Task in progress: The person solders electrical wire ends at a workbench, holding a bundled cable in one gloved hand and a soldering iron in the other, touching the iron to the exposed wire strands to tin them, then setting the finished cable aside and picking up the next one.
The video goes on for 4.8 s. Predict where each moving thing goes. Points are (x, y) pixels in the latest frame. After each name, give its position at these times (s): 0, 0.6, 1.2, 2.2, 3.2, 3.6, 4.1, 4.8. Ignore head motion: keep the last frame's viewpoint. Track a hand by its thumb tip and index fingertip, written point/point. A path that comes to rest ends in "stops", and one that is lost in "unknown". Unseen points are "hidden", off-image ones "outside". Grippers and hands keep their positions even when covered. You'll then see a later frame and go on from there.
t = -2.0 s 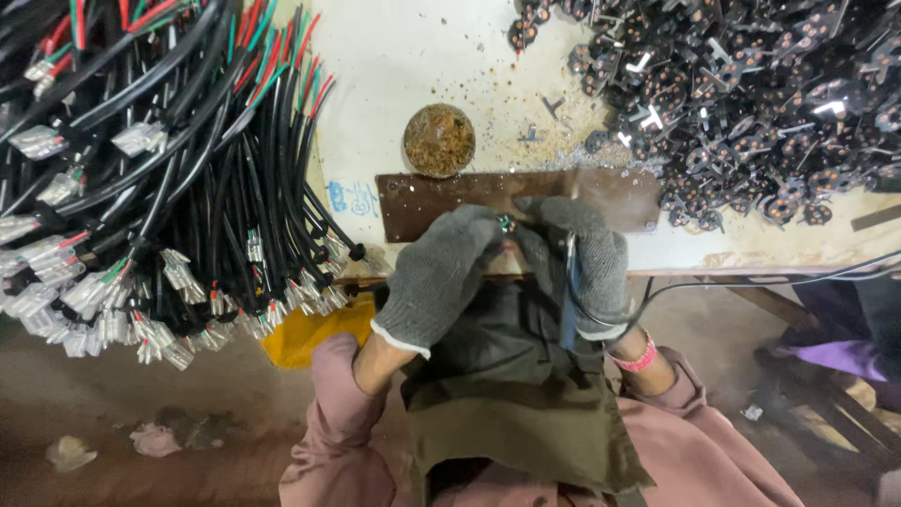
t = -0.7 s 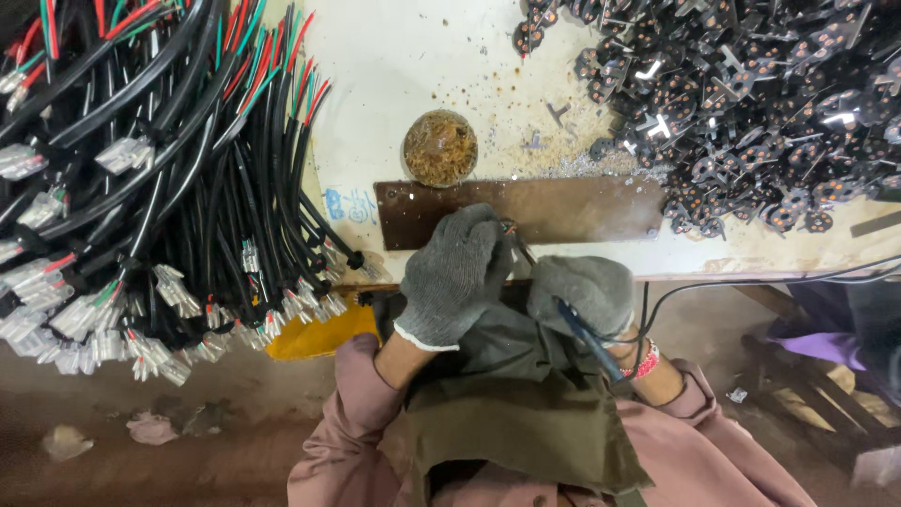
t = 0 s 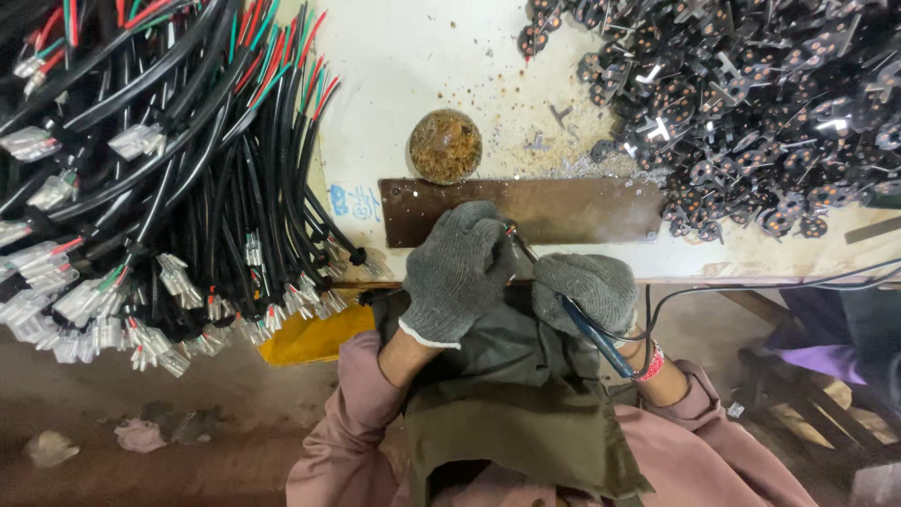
blue-handled soldering iron: (572, 307) (579, 310) (570, 312) (637, 237) (580, 260) (542, 286) (610, 288) (614, 243)
black cable with round contact plate: (507, 230) (508, 235) (505, 234) (484, 227) (479, 227) (476, 228) (514, 233) (661, 6)
left hand: (505, 248)/(501, 227) (505, 248)/(502, 234) (502, 248)/(500, 233) (474, 231)/(476, 229) (471, 232)/(469, 229) (471, 231)/(471, 230) (507, 239)/(503, 234) (596, 213)/(595, 157)
right hand: (547, 295)/(543, 271) (541, 306)/(540, 282) (543, 305)/(543, 277) (582, 183)/(592, 174) (572, 231)/(564, 193) (540, 254)/(536, 226) (577, 250)/(569, 239) (574, 224)/(604, 208)

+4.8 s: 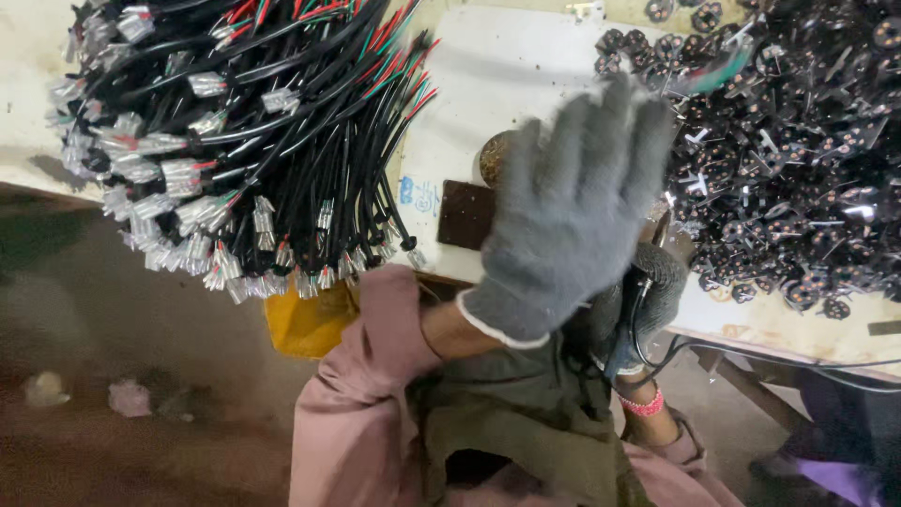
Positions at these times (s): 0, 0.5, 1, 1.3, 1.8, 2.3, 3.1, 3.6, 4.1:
blue-handled soldering iron: (641, 289) (627, 298) (631, 322) (603, 334) (589, 329) (611, 324) (626, 298) (615, 337) (599, 341)
black cable with red and green wires: hidden hidden (542, 292) (533, 288) (526, 285) (539, 294) (475, 209) (536, 256) (539, 255)
round black contact plate: (593, 227) (593, 227) (593, 227) (593, 227) (593, 227) (593, 227) (580, 237) (552, 244) (552, 244)
left hand: (633, 237)/(641, 185) (361, 199)/(347, 171) (534, 309)/(532, 298) (520, 298)/(520, 288) (514, 294)/(519, 286) (524, 308)/(528, 295) (488, 212)/(477, 205) (533, 271)/(532, 259) (536, 270)/(534, 257)
right hand: (605, 265)/(636, 255) (596, 261)/(619, 249) (584, 302)/(569, 295) (581, 312)/(592, 299) (546, 313)/(574, 290) (555, 310)/(590, 280) (581, 266)/(621, 247) (577, 317)/(595, 280) (573, 322)/(581, 303)

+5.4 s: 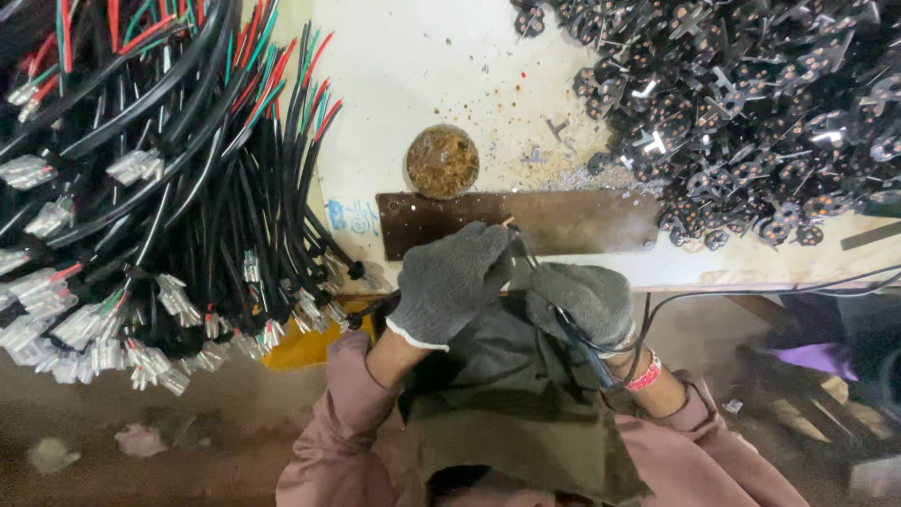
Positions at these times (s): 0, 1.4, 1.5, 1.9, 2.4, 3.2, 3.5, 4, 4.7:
blue-handled soldering iron: (566, 318) (589, 288) (564, 305) (556, 323) (586, 292) (575, 298) (584, 290) (599, 283) (606, 296)
black cable with red and green wires: (507, 246) (488, 242) (485, 245) (489, 240) (505, 264) (500, 248) (506, 260) (518, 251) (513, 268)
left hand: (505, 261)/(504, 237) (492, 256)/(478, 250) (492, 250)/(479, 243) (499, 249)/(488, 241) (496, 279)/(499, 259) (499, 261)/(494, 252) (500, 274)/(497, 262) (510, 260)/(507, 255) (506, 289)/(506, 273)
right hand: (534, 299)/(539, 278) (562, 259)/(567, 234) (534, 277)/(536, 257) (514, 290)/(521, 275) (524, 270)/(555, 242) (525, 281)/(547, 259) (540, 271)/(552, 246) (537, 260)/(578, 238) (547, 281)/(559, 252)

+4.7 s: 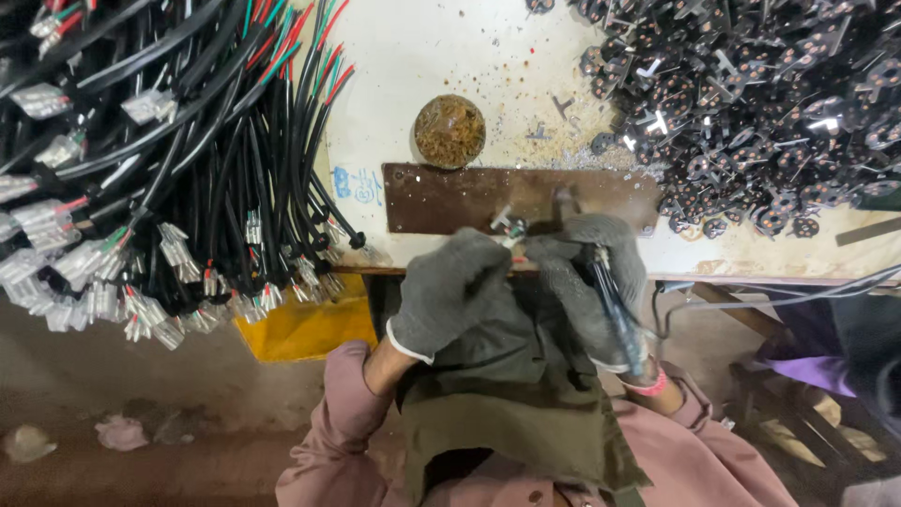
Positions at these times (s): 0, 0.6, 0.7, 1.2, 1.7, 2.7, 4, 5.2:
blue-handled soldering iron: (604, 282) (604, 289) (607, 276) (584, 279) (567, 275) (597, 315) (581, 305) (572, 303)
black cable with red and green wires: (512, 251) (482, 234) (406, 190) (468, 238) (512, 244) (510, 226) stops
round black contact plate: (508, 225) (486, 214) (391, 156) (466, 215) (514, 217) stops
left hand: (505, 271)/(506, 255) (480, 240)/(474, 226) (431, 206)/(425, 194) (465, 256)/(463, 245) (500, 248)/(504, 228) (505, 236)/(502, 224) stops
right hand: (546, 266)/(559, 236) (543, 263)/(560, 236) (550, 249)/(574, 227) (533, 238)/(556, 230) (527, 244)/(539, 221) (554, 284)/(556, 259) (550, 288)/(554, 264) (547, 278)/(557, 268)

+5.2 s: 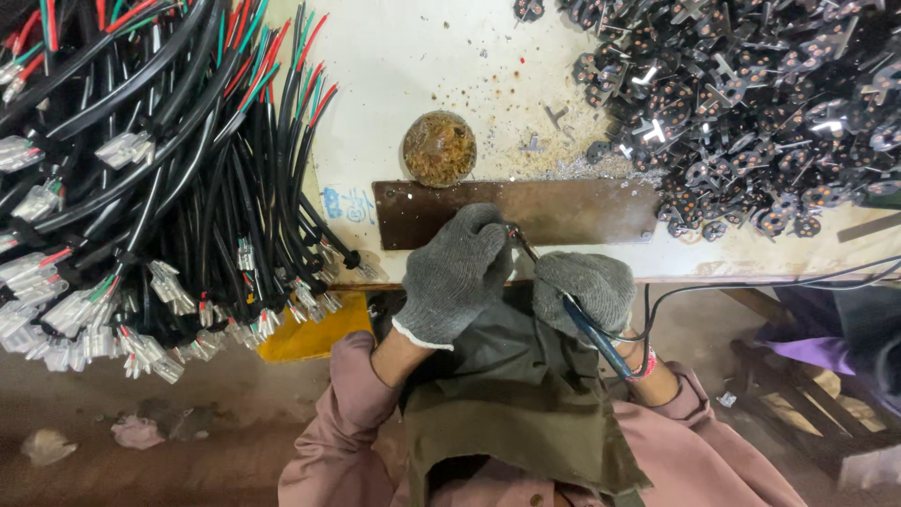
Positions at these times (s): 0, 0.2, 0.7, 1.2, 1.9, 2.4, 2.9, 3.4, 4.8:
blue-handled soldering iron: (572, 306) (673, 307) (655, 216) (632, 277) (589, 277) (542, 294) (562, 282) (623, 246) (588, 292)
black cable with red and green wires: (508, 232) (508, 230) (488, 223) (471, 228) (474, 230) (474, 230) (487, 244) hidden hidden
round black contact plate: (512, 230) (512, 227) (493, 220) (476, 225) (478, 227) (478, 227) (499, 240) hidden hidden
round black contact plate: hidden hidden hidden (552, 199) (549, 215) (542, 209) (534, 200) stops
left hand: (504, 241)/(502, 235) (503, 240)/(499, 234) (489, 228)/(484, 229) (469, 232)/(467, 231) (470, 235)/(466, 233) (475, 238)/(469, 235) (475, 276)/(474, 246) (581, 324)/(608, 280) (487, 287)/(486, 272)
right hand: (546, 280)/(555, 271) (596, 261)/(608, 257) (627, 162)/(652, 158) (596, 211)/(613, 198) (553, 239)/(566, 217) (542, 264)/(527, 236) (539, 245)/(559, 232) (581, 231)/(612, 216) (520, 279)/(558, 249)

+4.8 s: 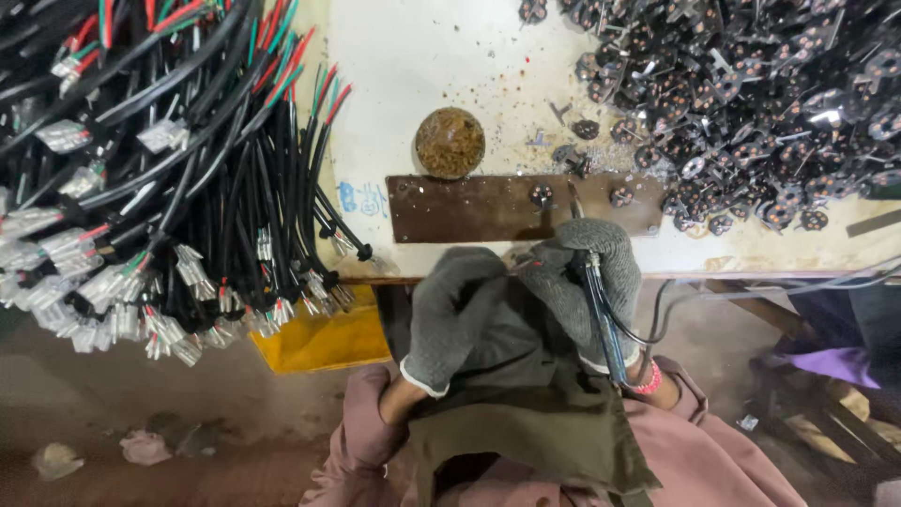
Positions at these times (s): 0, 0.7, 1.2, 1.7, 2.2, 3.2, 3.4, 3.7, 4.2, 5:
blue-handled soldering iron: (595, 289) (586, 301) (593, 289) (600, 286) (586, 266) (582, 294) (577, 290) (571, 292) (572, 290) (571, 302)
black cable with red and green wires: (512, 268) (496, 272) (516, 289) (520, 281) (413, 194) (505, 223) stops
round black contact plate: (541, 196) (541, 196) (541, 196) (541, 196) (534, 207) (509, 210) stops
left hand: (496, 284)/(495, 269) (495, 285)/(497, 272) (511, 294)/(512, 286) (513, 285)/(516, 278) (431, 176)/(421, 180) (498, 238)/(492, 226) (499, 239)/(494, 225) (506, 237)/(499, 217) (509, 230)/(499, 220) (504, 239)/(500, 217)
right hand: (529, 277)/(566, 246) (523, 293)/(545, 258) (535, 277)/(563, 252) (533, 271)/(564, 244) (538, 236)/(571, 216) (555, 276)/(556, 261) (549, 274)/(550, 261) (540, 281)/(547, 262) (541, 274)/(545, 260) (552, 287)/(550, 266)

